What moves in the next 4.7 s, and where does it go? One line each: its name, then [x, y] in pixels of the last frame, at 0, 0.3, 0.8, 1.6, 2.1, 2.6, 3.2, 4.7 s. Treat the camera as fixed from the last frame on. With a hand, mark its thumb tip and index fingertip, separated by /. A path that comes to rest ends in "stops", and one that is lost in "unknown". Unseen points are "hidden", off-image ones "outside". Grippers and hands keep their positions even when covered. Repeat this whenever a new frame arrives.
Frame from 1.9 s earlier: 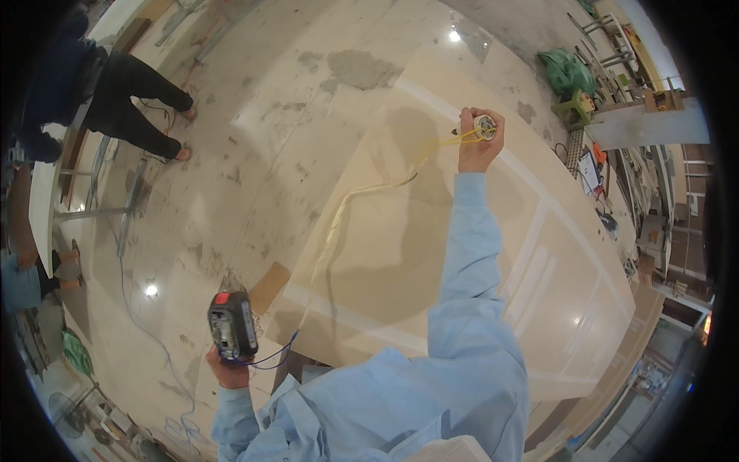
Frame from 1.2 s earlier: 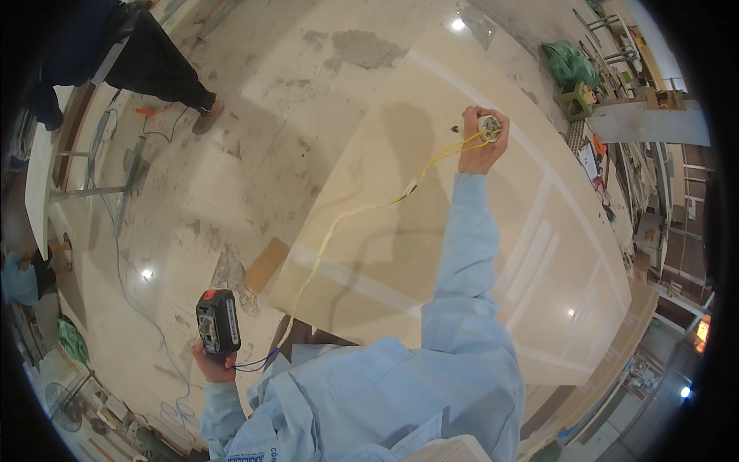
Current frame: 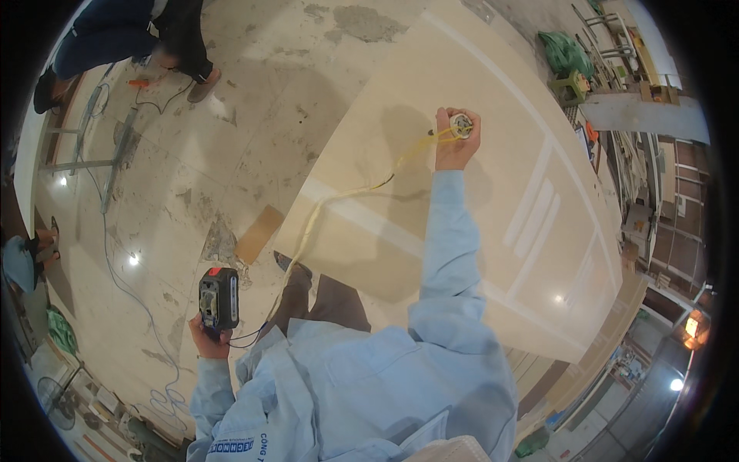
black battery pack with red button: [218, 298] [216, 301] [215, 302] [212, 304] [214, 304] [213, 300] [212, 300] [121, 326]
small cylindrical motor tool with yellow wire lead: [461, 125] [451, 140] [459, 158] [440, 179] [430, 208] [406, 238] [395, 248] [153, 342]
left hand: [195, 312]/[211, 304] [194, 316]/[211, 308] [193, 318]/[209, 309] [193, 321]/[206, 315] [193, 320]/[209, 315] [193, 318]/[207, 309] [192, 318]/[208, 308] [138, 349]/[108, 292]
right hand: [442, 111]/[458, 113] [436, 124]/[453, 125] [432, 141]/[450, 142] [424, 163]/[441, 163] [405, 195]/[421, 194] [387, 225]/[403, 222] [371, 239]/[385, 237] [158, 348]/[105, 313]

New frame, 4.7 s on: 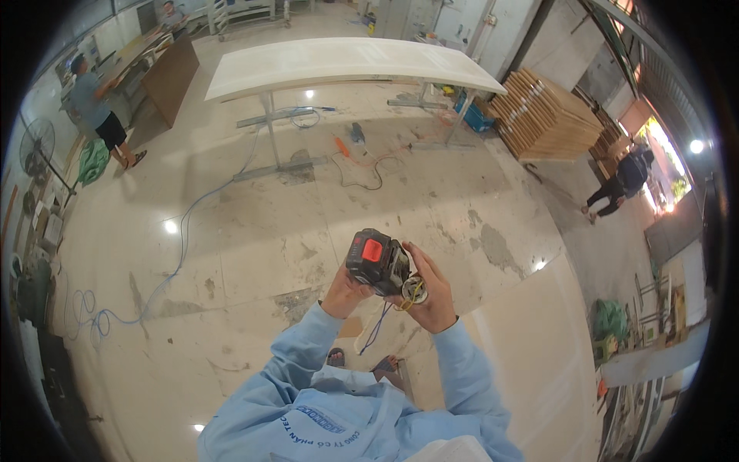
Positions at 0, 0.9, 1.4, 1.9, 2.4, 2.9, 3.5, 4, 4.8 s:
black battery pack with red button: [376, 261] [363, 241] [314, 175] [376, 231] [324, 195] [370, 260] [375, 259] [386, 269] [388, 259]
small cylindrical motor tool with yellow wire lead: [413, 290] [403, 273] [474, 276] [413, 265] [421, 253] [412, 250] [413, 262] [425, 258] [423, 258]
left hand: [373, 282]/[370, 239] [341, 262]/[346, 224] [299, 202]/[304, 171] [356, 237]/[371, 208] [271, 184]/[323, 163] [349, 235]/[376, 239] [364, 245]/[374, 233] [387, 290]/[380, 251] [376, 279]/[385, 247]
right hand: [387, 298]/[410, 247] [374, 286]/[403, 228] [441, 277]/[466, 244] [383, 277]/[408, 222] [386, 271]/[412, 215] [384, 268]/[403, 218] [389, 278]/[394, 249] [397, 278]/[398, 235] [390, 279]/[397, 228]

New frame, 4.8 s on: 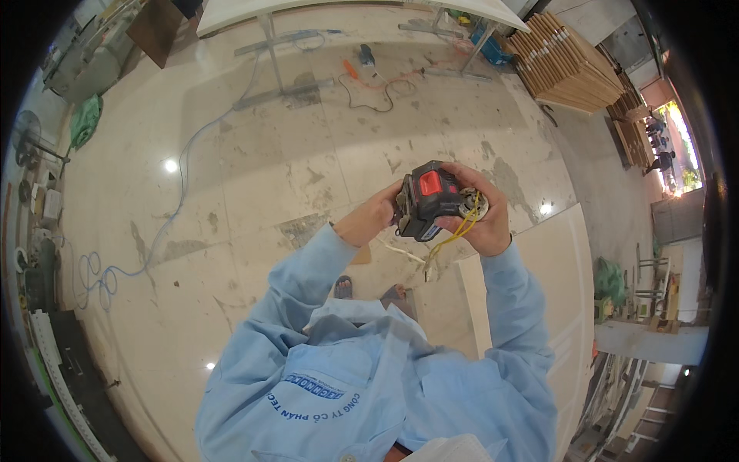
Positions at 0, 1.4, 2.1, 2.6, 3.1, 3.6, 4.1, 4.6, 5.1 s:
black battery pack with red button: [431, 200] [369, 178] [353, 131] [346, 86] [254, 111] [255, 121] [184, 113] [123, 103] [116, 69]
small cylindrical motor tool with yellow wire lead: [472, 204] [402, 181] [384, 124] [442, 113] [413, 106] [375, 76] [270, 49] [170, 38] [165, 14]
left hand: [419, 222]/[423, 184] [315, 201]/[331, 181] [369, 153]/[346, 119] [352, 87]/[331, 72] [254, 105]/[246, 113] [249, 119]/[247, 130] [178, 113]/[178, 119] [115, 103]/[118, 109] [111, 68]/[115, 72]
right hand: [436, 224]/[445, 167] [381, 209]/[375, 151] [371, 141]/[367, 101] [435, 118]/[437, 105] [409, 113]/[407, 104] [376, 85]/[371, 78] [270, 54]/[265, 52] [170, 40]/[167, 39] [160, 19]/[164, 15]

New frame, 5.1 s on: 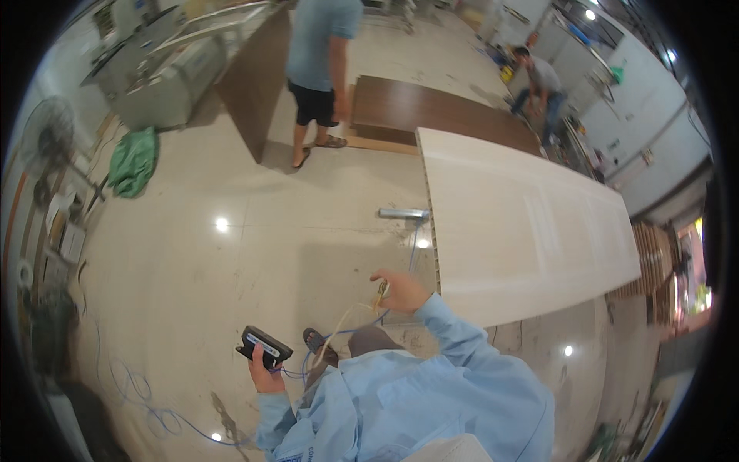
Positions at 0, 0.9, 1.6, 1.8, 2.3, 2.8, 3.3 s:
black battery pack with red button: [266, 348] [342, 147] [428, 69] [416, 73] [412, 74] [411, 73] [412, 114]
small cylindrical motor tool with yellow wire lead: [382, 289] [412, 142] [446, 124] [443, 101] [439, 97] [435, 97] [438, 131]
left hand: [256, 347]/[259, 340] [348, 147]/[341, 139] [426, 64]/[428, 67] [417, 69]/[417, 72] [415, 70]/[417, 78] [412, 69]/[416, 76] [413, 111]/[417, 114]
right hand: [374, 302]/[373, 280] [399, 138]/[404, 136] [435, 119]/[445, 120] [430, 97]/[439, 102] [429, 90]/[440, 98] [426, 90]/[439, 97] [429, 127]/[442, 129]

